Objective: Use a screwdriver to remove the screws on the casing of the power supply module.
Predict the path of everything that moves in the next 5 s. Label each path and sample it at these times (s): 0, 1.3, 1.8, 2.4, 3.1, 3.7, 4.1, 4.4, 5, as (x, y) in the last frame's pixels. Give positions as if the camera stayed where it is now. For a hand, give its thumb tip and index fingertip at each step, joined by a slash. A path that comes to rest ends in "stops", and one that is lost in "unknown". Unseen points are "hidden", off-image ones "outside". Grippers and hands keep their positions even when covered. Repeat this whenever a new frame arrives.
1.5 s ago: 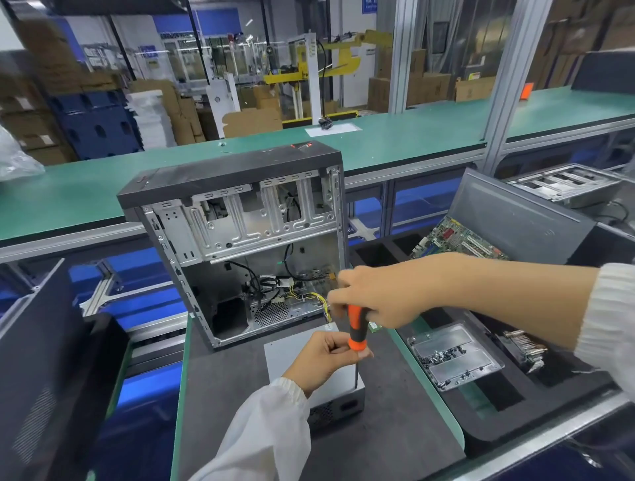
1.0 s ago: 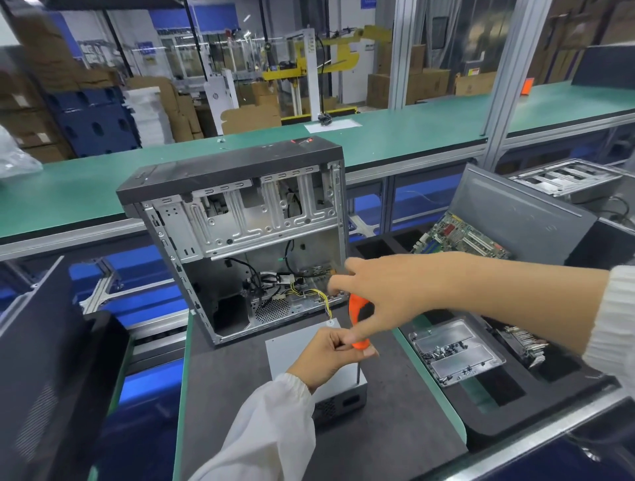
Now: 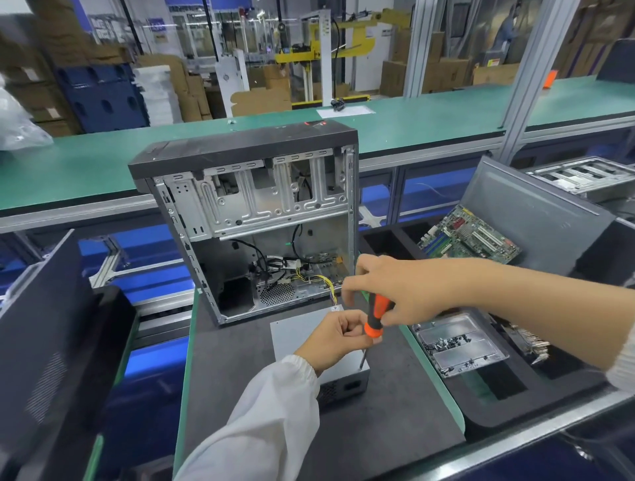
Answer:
orange and black screwdriver: (373, 328) (329, 302) (301, 343) (294, 346) (283, 351) (272, 358) (272, 351) stops
left hand: (379, 336)/(370, 339) (291, 345)/(291, 366) (279, 379)/(272, 397) (285, 384)/(274, 400) (284, 383)/(274, 397) (287, 367)/(294, 358) (290, 355)/(293, 358) (292, 357)/(298, 366) (292, 351)/(298, 356)
right hand: (376, 322)/(352, 303) (344, 281)/(330, 275) (305, 320)/(292, 314) (297, 322)/(284, 317) (276, 334)/(275, 327) (271, 336)/(252, 350) (250, 328)/(256, 316) (234, 332)/(267, 305) (254, 358)/(231, 317)

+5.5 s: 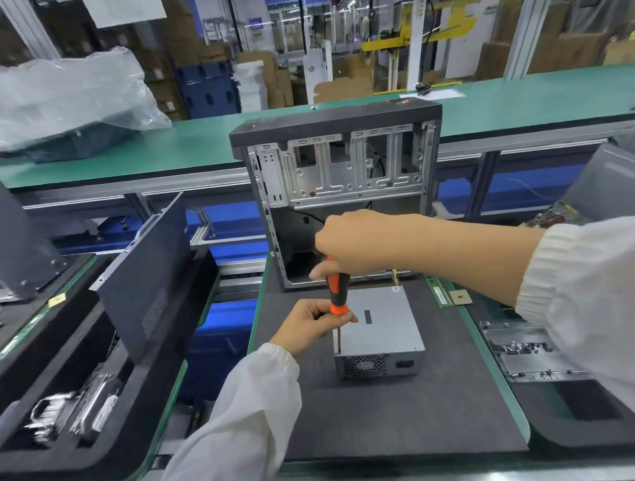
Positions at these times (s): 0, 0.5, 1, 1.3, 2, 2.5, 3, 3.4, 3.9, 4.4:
orange and black screwdriver: (338, 304) (338, 304) (337, 307) (338, 291) (356, 268) (362, 266) (384, 291) (413, 333) (482, 452) (505, 467)
left hand: (352, 312)/(356, 317) (351, 313)/(354, 315) (348, 314)/(350, 313) (343, 322)/(347, 310) (333, 347)/(314, 370) (343, 349)/(323, 366) (343, 347)/(327, 362) (364, 350)/(367, 378) (432, 455)/(440, 473) (409, 467)/(398, 473)
right hand: (312, 276)/(333, 252) (341, 288)/(309, 275) (314, 292)/(325, 258) (327, 266)/(334, 251) (349, 241)/(367, 234) (359, 239)/(382, 237) (368, 262)/(395, 253) (393, 295)/(414, 290) (454, 407)/(480, 402) (478, 421)/(500, 414)

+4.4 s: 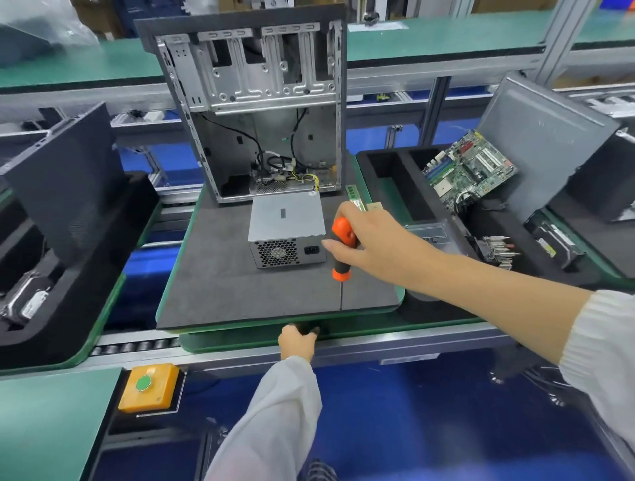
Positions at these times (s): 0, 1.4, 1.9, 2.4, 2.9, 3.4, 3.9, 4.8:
orange and black screwdriver: (341, 271) (265, 208) (235, 187) (243, 187) (321, 186) (344, 223) (350, 230) (363, 241)
left hand: (315, 332)/(306, 337) (230, 267)/(232, 263) (215, 239)/(242, 249) (216, 244)/(242, 252) (230, 247)/(237, 246) (227, 265)/(235, 255) (232, 269)/(229, 268) (255, 245)/(263, 215)
right hand: (323, 240)/(344, 238) (246, 175)/(269, 177) (218, 160)/(237, 158) (231, 156)/(249, 157) (312, 146)/(324, 147) (322, 196)/(326, 192) (322, 215)/(324, 209) (320, 233)/(321, 226)

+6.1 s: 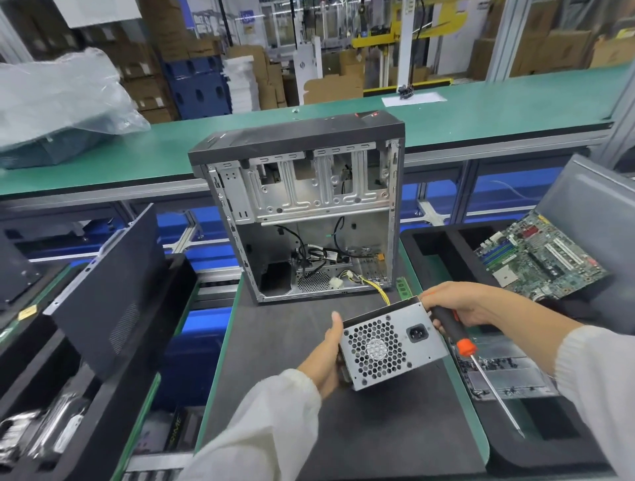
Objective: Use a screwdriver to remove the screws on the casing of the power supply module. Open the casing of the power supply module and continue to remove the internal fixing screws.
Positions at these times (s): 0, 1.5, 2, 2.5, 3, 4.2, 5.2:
orange and black screwdriver: (465, 348) (373, 304) (342, 329) (350, 325) (432, 344) (458, 322) (382, 266)
power supply module with fan grille: (391, 344) (357, 368) (357, 368) (357, 368) (360, 365) (373, 344) (380, 353)
gray metal power supply cover: (382, 313) (278, 297) (269, 321) (261, 330) stops
left hand: (335, 313)/(361, 332) (240, 289)/(256, 297) (234, 337)/(238, 314) (233, 340)/(225, 320) (338, 405)/(335, 376) (340, 308)/(345, 321) (340, 326)/(350, 313)
right hand: (417, 313)/(415, 312) (321, 270)/(330, 275) (305, 300)/(298, 296) (311, 292)/(311, 289) (376, 323)/(393, 326) (387, 304)/(394, 309) (330, 204)/(342, 216)

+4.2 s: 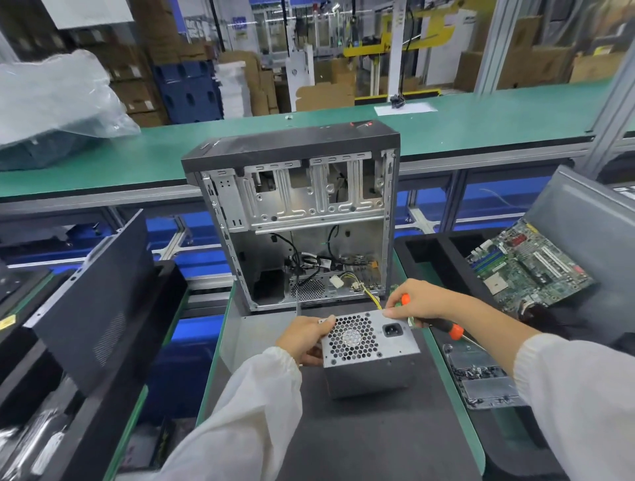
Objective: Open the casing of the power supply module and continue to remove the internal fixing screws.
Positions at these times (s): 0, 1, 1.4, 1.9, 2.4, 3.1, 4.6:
orange and black screwdriver: (453, 331) (380, 276) (339, 285) (334, 286) (325, 292) (337, 291) (338, 282)
left hand: (335, 318)/(341, 330) (336, 336)/(346, 323) (339, 346)/(343, 324) (340, 341)/(341, 326) (339, 339)/(342, 329) (336, 332)/(343, 328) (333, 329)/(343, 336)
right hand: (383, 313)/(389, 318) (328, 214)/(340, 226) (312, 223)/(317, 234) (307, 226)/(312, 236) (295, 237)/(313, 252) (339, 272)/(312, 259) (303, 242)/(356, 244)

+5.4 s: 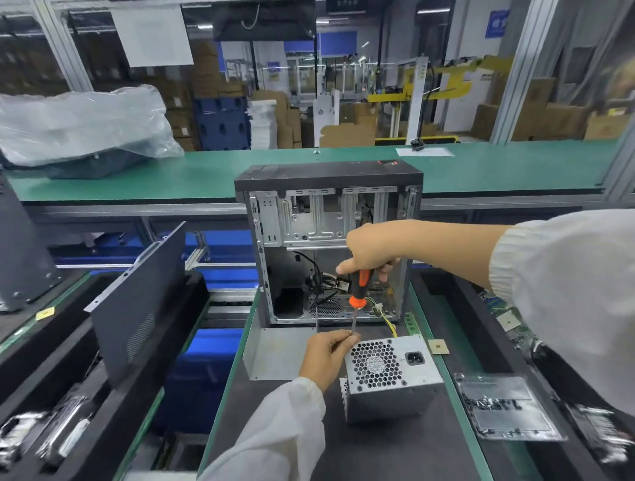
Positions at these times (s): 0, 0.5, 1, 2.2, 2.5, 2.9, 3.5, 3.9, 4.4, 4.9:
left hand: (354, 337)/(360, 337) (352, 338)/(360, 341) (354, 338)/(360, 338) (361, 359)/(362, 338) (352, 340)/(360, 340) (351, 341)/(360, 339) (348, 344)/(356, 339) stops
right hand: (333, 268)/(370, 269) (363, 277)/(357, 264) (345, 279)/(339, 282) (353, 281)/(345, 272) (357, 286)/(352, 273) (344, 284)/(339, 284) (354, 276)/(347, 265) (324, 264)/(365, 259) (322, 265)/(364, 261) (313, 276)/(358, 259)

